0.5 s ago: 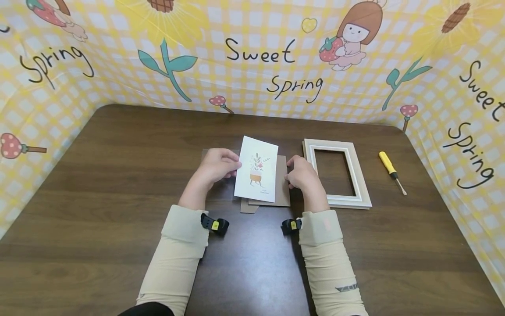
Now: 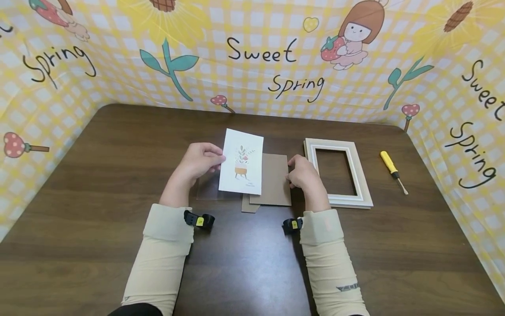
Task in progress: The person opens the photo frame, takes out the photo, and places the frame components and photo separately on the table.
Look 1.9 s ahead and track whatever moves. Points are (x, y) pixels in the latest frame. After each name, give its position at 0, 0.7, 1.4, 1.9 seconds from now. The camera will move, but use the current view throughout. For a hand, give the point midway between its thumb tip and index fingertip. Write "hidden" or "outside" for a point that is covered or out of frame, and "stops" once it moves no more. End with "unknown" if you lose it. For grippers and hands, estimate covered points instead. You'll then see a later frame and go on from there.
white photo with potted plant illustration: (241, 162) (210, 161) (182, 161) (169, 166)
left hand: (216, 157) (185, 156) (159, 156) (146, 161)

